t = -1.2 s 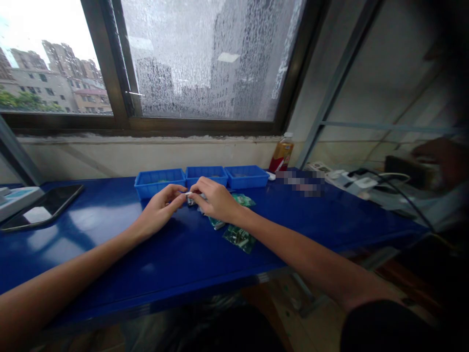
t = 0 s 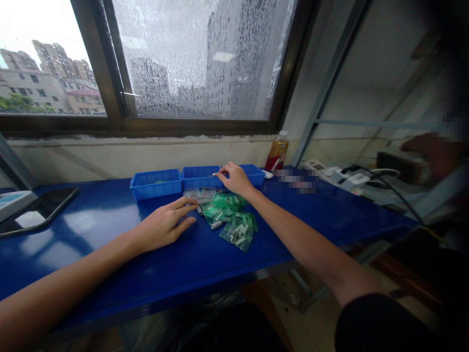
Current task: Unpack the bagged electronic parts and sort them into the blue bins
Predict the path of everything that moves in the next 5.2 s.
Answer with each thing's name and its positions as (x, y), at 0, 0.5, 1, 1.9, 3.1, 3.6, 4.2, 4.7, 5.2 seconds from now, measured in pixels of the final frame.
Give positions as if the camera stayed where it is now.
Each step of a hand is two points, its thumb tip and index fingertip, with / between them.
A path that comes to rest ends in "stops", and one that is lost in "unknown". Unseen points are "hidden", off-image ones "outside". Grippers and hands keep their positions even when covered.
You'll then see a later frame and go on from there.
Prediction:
small clear bag with dark part: hidden (190, 183) (188, 190) (183, 192) (179, 196) (186, 195) (181, 194) (230, 155) hidden
left hand: (194, 219)/(202, 211) (186, 208)/(190, 179) (187, 201)/(189, 199) (173, 192)/(171, 186) (174, 185)/(181, 199) (181, 198)/(183, 199) (180, 189)/(178, 195) (188, 213)/(190, 212) (187, 205)/(192, 192)
right hand: (216, 174)/(219, 176) (196, 170)/(187, 182) (194, 185)/(189, 180) (189, 189)/(187, 192) (190, 193)/(179, 195) (185, 184)/(186, 199) (196, 191)/(180, 192) (231, 154)/(225, 150) (207, 177)/(209, 176)

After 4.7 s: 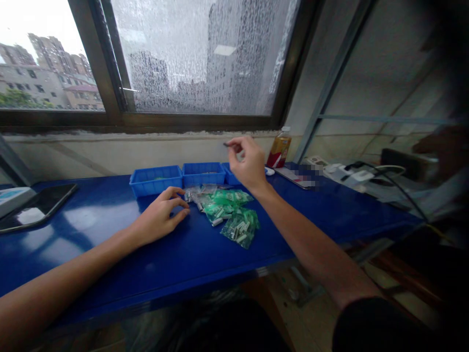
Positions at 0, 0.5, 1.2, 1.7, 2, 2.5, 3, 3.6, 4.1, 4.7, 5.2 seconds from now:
small clear bag with white part: hidden hidden (191, 183) (183, 188) (187, 193) (181, 192) (183, 190) (190, 198) (213, 159) hidden hidden
small clear bag with dark part: hidden hidden hidden hidden hidden hidden hidden hidden hidden (196, 198) (187, 191)
left hand: (188, 210)/(190, 209) (187, 202)/(192, 189) (185, 192)/(189, 198) (180, 192)/(177, 192) (178, 194)/(183, 193) (179, 186)/(177, 195) (185, 195)/(186, 195) (179, 196)/(186, 195) (187, 210)/(194, 203) (190, 221)/(198, 213) (192, 217)/(197, 208)
right hand: (232, 150)/(226, 146) (207, 174)/(209, 173) (197, 178)/(196, 176) (187, 191)/(188, 193) (185, 189)/(186, 191) (183, 199)/(180, 199) (188, 190)/(182, 191) (184, 187)/(186, 198) (219, 156)/(220, 161) (196, 191)/(196, 189) (196, 189)/(190, 187)

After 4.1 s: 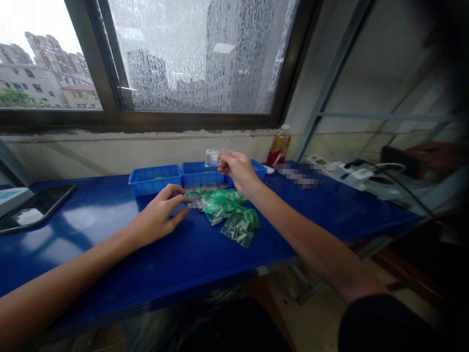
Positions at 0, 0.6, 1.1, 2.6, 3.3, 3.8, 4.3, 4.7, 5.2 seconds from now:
small clear bag with dark part: hidden (196, 197) (187, 191) (183, 196) (181, 194) (178, 189) (183, 194) (177, 186) (179, 186)
left hand: (187, 209)/(194, 202) (190, 220)/(198, 212) (192, 216)/(197, 207) (180, 197)/(180, 200) (181, 197)/(180, 200) (176, 183)/(177, 198) (181, 197)/(181, 196) (173, 187)/(173, 188) (180, 189)/(181, 195)
right hand: (219, 155)/(220, 159) (196, 190)/(196, 188) (196, 188)/(190, 186) (189, 195)/(190, 194) (184, 200)/(183, 198) (190, 193)/(190, 194) (184, 198)/(184, 186) (194, 189)/(194, 190) (190, 190)/(187, 190)

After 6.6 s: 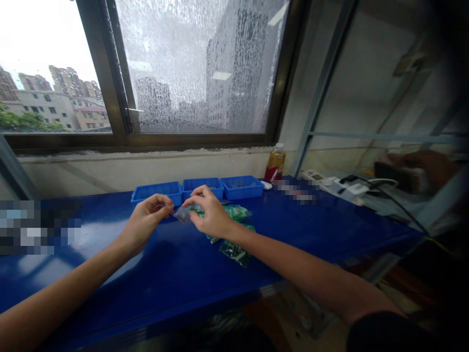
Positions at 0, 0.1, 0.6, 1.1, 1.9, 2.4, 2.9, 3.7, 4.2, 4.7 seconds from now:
small clear bag with dark part: (182, 213) (182, 227) (177, 229) (180, 210) (182, 212) (182, 203) (179, 208) (240, 163) hidden hidden
left hand: (177, 207)/(172, 206) (178, 208)/(174, 207) (179, 214)/(180, 216) (180, 205)/(183, 211) (179, 212)/(177, 205) (176, 201)/(176, 206) (175, 208)/(176, 208) (189, 203)/(179, 217) (182, 204)/(178, 208) (188, 196)/(186, 199)
right hand: (191, 211)/(182, 207) (187, 215)/(182, 213) (180, 238)/(184, 231) (186, 216)/(186, 215) (186, 211)/(186, 214) (191, 204)/(190, 207) (183, 207)/(184, 212) (241, 166)/(243, 155) (198, 197)/(197, 189) (195, 199)/(195, 201)

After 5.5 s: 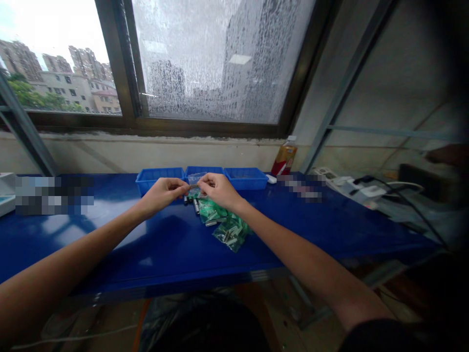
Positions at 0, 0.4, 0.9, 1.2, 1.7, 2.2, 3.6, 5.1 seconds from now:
small clear bag with dark part: (195, 183) (192, 183) (193, 186) (192, 184) (190, 187) (194, 178) (228, 158) hidden
left hand: (191, 187)/(190, 193) (189, 189)/(189, 194) (190, 190)/(188, 195) (185, 177)/(185, 192) (187, 181)/(185, 180) (195, 191)/(195, 190) (188, 195)/(186, 191) (190, 184)/(186, 182)
right hand: (199, 183)/(199, 187) (195, 186)/(196, 190) (200, 189)/(197, 193) (203, 184)/(201, 186) (206, 184)/(196, 182) (198, 180)/(196, 183) (229, 158)/(232, 161) (195, 189)/(194, 186)

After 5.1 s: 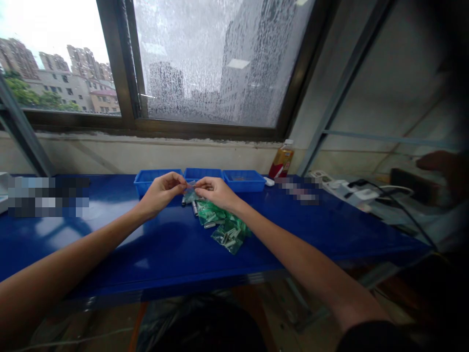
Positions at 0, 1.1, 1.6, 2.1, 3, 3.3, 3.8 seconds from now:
left hand: (189, 186)/(185, 184) (179, 185)/(184, 187) (189, 185)/(187, 187) (192, 192)/(191, 196) stops
right hand: (194, 190)/(193, 188) (198, 188)/(193, 186) (194, 188)/(194, 191) (197, 186)/(196, 189) (195, 188)/(194, 188) (198, 193)/(197, 197) (196, 195)/(194, 198)

